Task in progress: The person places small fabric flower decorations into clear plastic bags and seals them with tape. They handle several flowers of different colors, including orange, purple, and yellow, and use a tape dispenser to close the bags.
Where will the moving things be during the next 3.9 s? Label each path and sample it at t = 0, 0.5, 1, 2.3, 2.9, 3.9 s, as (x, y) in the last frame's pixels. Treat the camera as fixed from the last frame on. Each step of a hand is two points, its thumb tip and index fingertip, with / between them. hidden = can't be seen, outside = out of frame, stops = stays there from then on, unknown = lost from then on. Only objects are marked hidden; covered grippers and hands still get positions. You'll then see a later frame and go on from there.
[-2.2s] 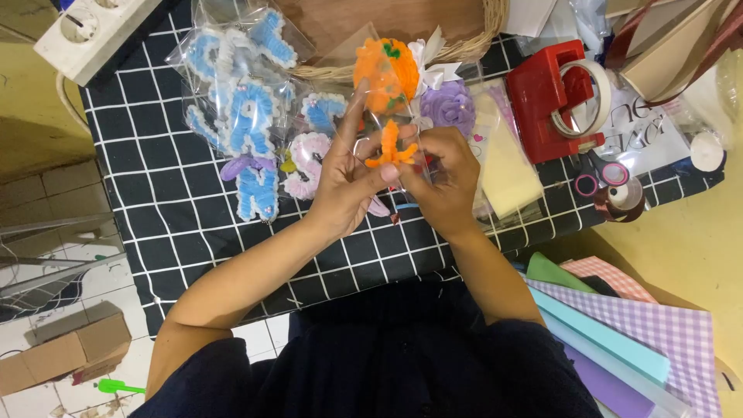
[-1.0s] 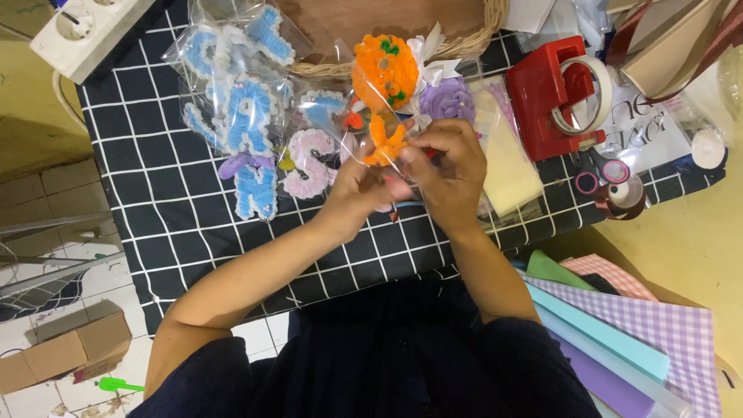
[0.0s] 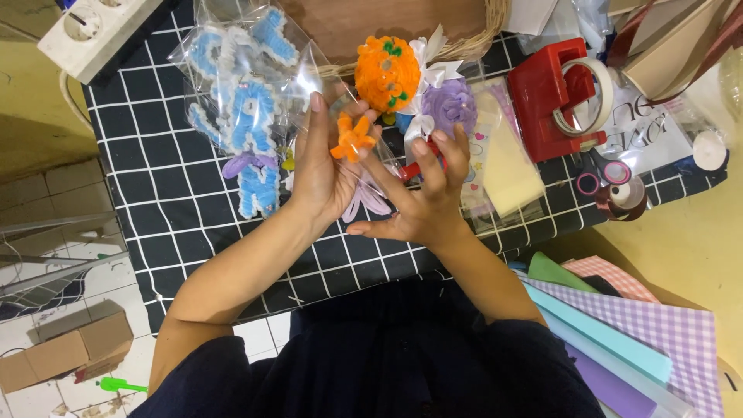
small orange flower: (352, 137) (350, 127) (338, 121) (403, 128) (399, 136) (387, 141)
small clear plastic bag: (342, 120) (344, 125) (334, 115) (429, 113) (405, 112) (389, 110)
left hand: (313, 102)/(342, 86) (329, 111)/(353, 96) (302, 90)/(342, 96) (355, 99)/(371, 74) (387, 135)/(393, 116) (356, 115)/(355, 105)
right hand: (345, 223)/(358, 153) (335, 217)/(354, 140) (343, 229)/(365, 161) (461, 123)/(465, 119) (434, 113)/(461, 56) (426, 121)/(446, 98)

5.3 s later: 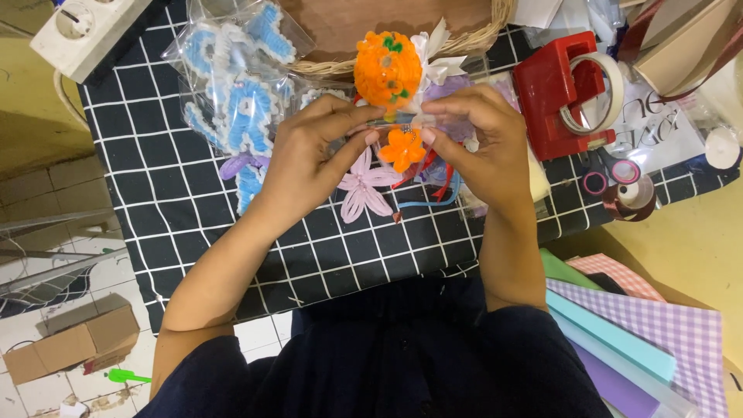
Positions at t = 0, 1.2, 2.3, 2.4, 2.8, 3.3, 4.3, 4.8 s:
small orange flower: (402, 149) (398, 117) (381, 118) (379, 117) (378, 114) (381, 114) stops
small clear plastic bag: (401, 139) (386, 126) (381, 110) (380, 108) (380, 107) (382, 107) stops
left hand: (374, 131)/(383, 110) (348, 115)/(367, 80) (371, 138)/(349, 64) (370, 137)/(348, 64) (370, 134)/(342, 59) (373, 134)/(346, 58) (375, 131)/(349, 60) (375, 135)/(352, 63)
right hand: (421, 132)/(426, 104) (409, 158)/(422, 156) (596, 129)/(601, 128) (595, 132)/(600, 129) (598, 129)/(602, 123) (600, 133)/(620, 119) (612, 140)/(601, 118) (602, 138)/(600, 124)

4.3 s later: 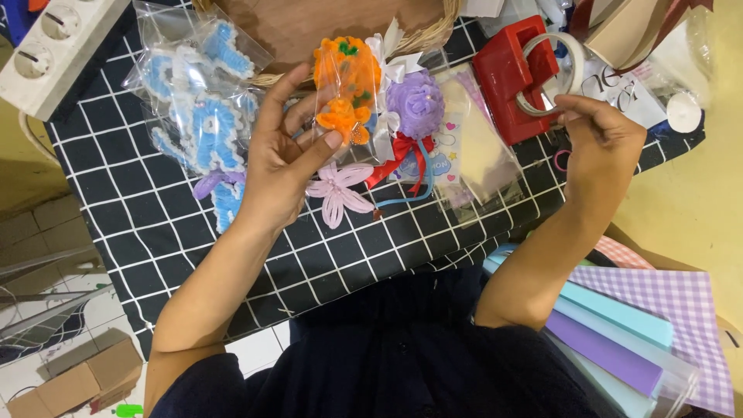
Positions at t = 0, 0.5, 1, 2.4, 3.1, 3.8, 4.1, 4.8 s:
small orange flower: (344, 121) (345, 124) (346, 124) (350, 129) (359, 135) (357, 133) (357, 136) (361, 141)
small clear plastic bag: (345, 110) (346, 111) (347, 113) (352, 117) (359, 126) (359, 123) (358, 127) (362, 134)
left hand: (338, 137)/(304, 71) (339, 140)/(307, 73) (339, 141)/(307, 73) (344, 145)/(315, 75) (352, 150)/(325, 85) (357, 153)/(331, 90) (360, 156)/(335, 90) (358, 155)/(339, 90)
right hand: (573, 119)/(559, 99) (562, 118)/(558, 105) (565, 134)/(564, 109) (549, 136)/(558, 117) (578, 139)/(609, 120) (390, 153)/(403, 119) (378, 145)/(392, 125) (374, 151)/(406, 95)

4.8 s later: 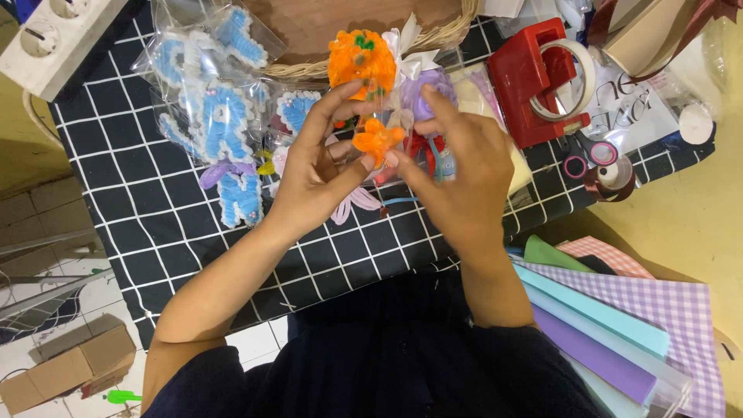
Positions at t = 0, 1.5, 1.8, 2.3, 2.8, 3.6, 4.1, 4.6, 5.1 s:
small orange flower: (377, 140) (371, 148) (369, 150) (397, 108) (352, 112) (159, 199) (150, 192) stops
small clear plastic bag: (378, 134) (377, 150) (375, 155) (405, 106) (357, 102) (168, 200) (157, 195) stops
left hand: (373, 154)/(358, 87) (366, 148)/(361, 96) (364, 139)/(366, 103) (374, 157)/(361, 99) (355, 166)/(338, 113) (168, 234)/(146, 221) (171, 231)/(129, 213) (155, 228)/(127, 218) (182, 225)/(181, 218)
right hand: (389, 151)/(426, 96) (427, 154)/(417, 134) (397, 152)/(383, 153) (422, 116)/(419, 97) (384, 151)/(387, 100) (454, 190)/(462, 164) (480, 177)/(487, 169) (497, 194)/(524, 172) (524, 177)/(531, 178)

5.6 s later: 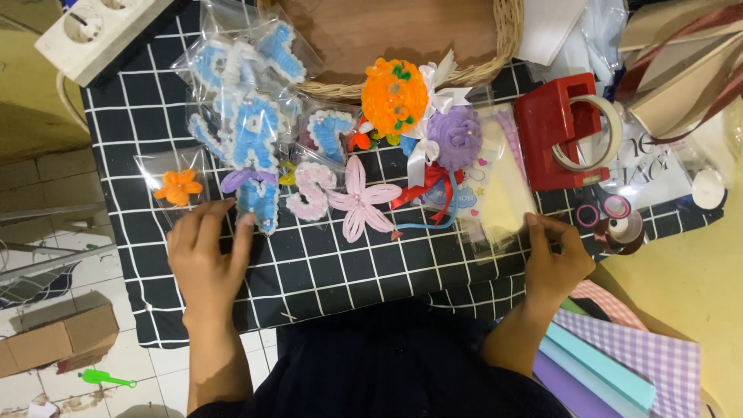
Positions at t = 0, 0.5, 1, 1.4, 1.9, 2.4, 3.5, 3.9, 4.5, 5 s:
blue and white fuzzy letter M: (259, 204) (253, 207) (251, 223) (284, 229) (384, 249) (418, 234) (426, 230) stops
bagged pink fuzzy letter S: (311, 192) (311, 192) (311, 192) (311, 192) (311, 192) (299, 184) (144, 167) (180, 175) (182, 179) (170, 190)
left hand: (248, 212)/(232, 202) (271, 224)/(237, 191) (255, 237)/(231, 202) (283, 242)/(283, 223) (369, 255)/(382, 244) (343, 216)/(336, 192) (156, 198)/(136, 180) (224, 185)/(203, 155) (214, 168)/(227, 177) (234, 172)/(236, 190)
right hand: (529, 214)/(537, 223) (534, 211)/(539, 222) (538, 209)/(540, 221) (549, 208)/(553, 205) (387, 254)/(400, 226) (418, 242)/(437, 213) (425, 239)/(445, 215) stops

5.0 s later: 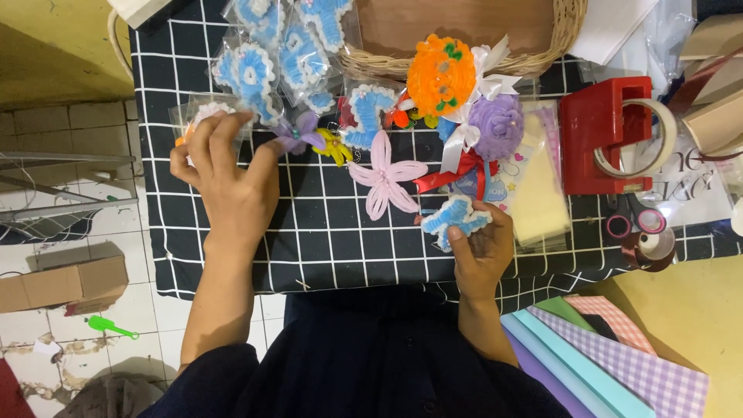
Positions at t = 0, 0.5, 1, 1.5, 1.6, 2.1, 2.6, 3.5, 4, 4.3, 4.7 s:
blue and white fuzzy letter M: (455, 218) (453, 216) (448, 205) (450, 200) (450, 199) stops
purple four-petal flower: (298, 134) (347, 186) (375, 207) (382, 187) (375, 190) (363, 192) (366, 200) (368, 210) (367, 228) (365, 214) (362, 207)
left hand: (272, 135)/(271, 153) (313, 190)/(317, 203) (342, 202)/(347, 205) (348, 213)/(353, 155) (377, 218)/(373, 170) (358, 187)/(363, 187) (362, 196)/(363, 192) (364, 204)/(361, 197) (332, 179)/(338, 181) (332, 155)/(323, 140) (329, 148)/(327, 123)
right hand: (454, 227)/(476, 206) (452, 228)/(485, 200) (436, 214)/(459, 181) (411, 190)/(423, 177) (403, 193)/(412, 179) (380, 216)/(383, 192) (378, 229)/(383, 193) (374, 229)/(401, 175) (378, 241)/(395, 203) (376, 224)/(382, 203) (394, 220)/(398, 204)

